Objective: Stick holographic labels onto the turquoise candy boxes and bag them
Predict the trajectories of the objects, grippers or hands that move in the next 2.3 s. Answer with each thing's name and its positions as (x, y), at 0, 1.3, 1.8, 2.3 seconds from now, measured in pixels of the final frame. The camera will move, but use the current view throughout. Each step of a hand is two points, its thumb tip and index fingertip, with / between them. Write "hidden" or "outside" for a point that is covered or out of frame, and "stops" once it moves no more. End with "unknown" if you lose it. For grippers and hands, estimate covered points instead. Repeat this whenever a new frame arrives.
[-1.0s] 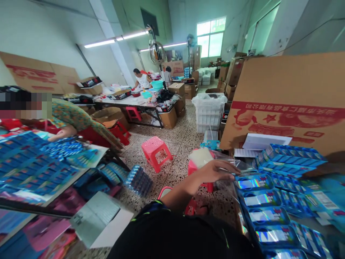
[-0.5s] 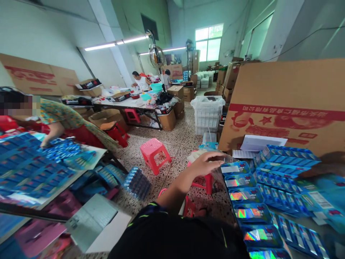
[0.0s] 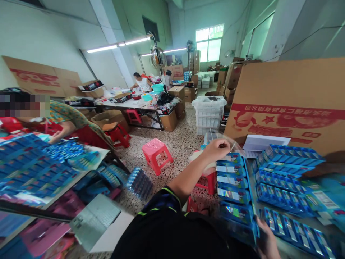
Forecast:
bagged pack of turquoise candy boxes: (235, 193) (248, 202) (245, 205) (244, 201)
left hand: (227, 152)/(230, 153) (250, 174)/(256, 170) (239, 160)/(239, 156) (238, 168)/(238, 165)

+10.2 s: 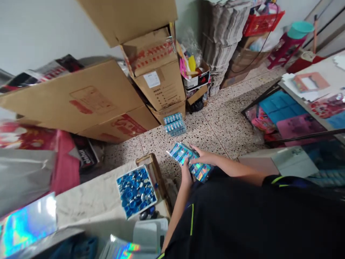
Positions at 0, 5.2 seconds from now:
left hand: (188, 157)/(189, 155) outside
right hand: (191, 162)/(190, 146) outside

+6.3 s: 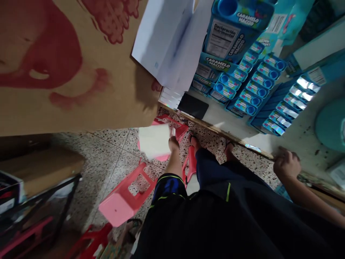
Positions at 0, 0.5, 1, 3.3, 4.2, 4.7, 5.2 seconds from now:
clear plastic bag: hidden hidden (157, 159) (241, 182) hidden hidden (266, 141)
right hand: (279, 156)/(279, 150) (276, 154)/(277, 148) (267, 156)/(261, 149) (257, 168)/(240, 177) unknown

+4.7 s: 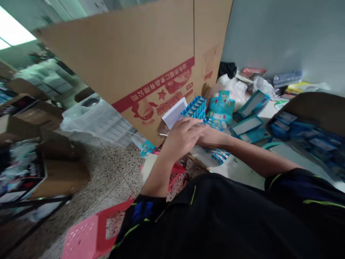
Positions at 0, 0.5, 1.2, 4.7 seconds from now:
row of turquoise candy boxes: (220, 155) (220, 155) (234, 145) (298, 183)
clear plastic bag: (198, 147) (200, 152) (200, 149) (277, 115)
left hand: (199, 137)/(209, 135) (190, 142)/(192, 141) (188, 142)/(189, 142) (284, 144)/(288, 144)

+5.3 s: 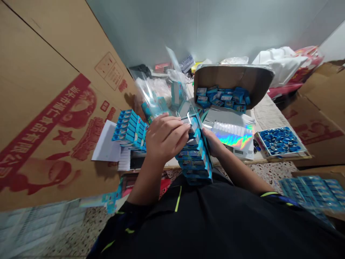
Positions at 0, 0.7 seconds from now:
row of turquoise candy boxes: (194, 153) (195, 145)
clear plastic bag: (170, 102) (179, 100)
left hand: (186, 132)/(189, 129) (182, 119)/(181, 121)
right hand: (200, 128)/(189, 128) (205, 128)/(205, 129)

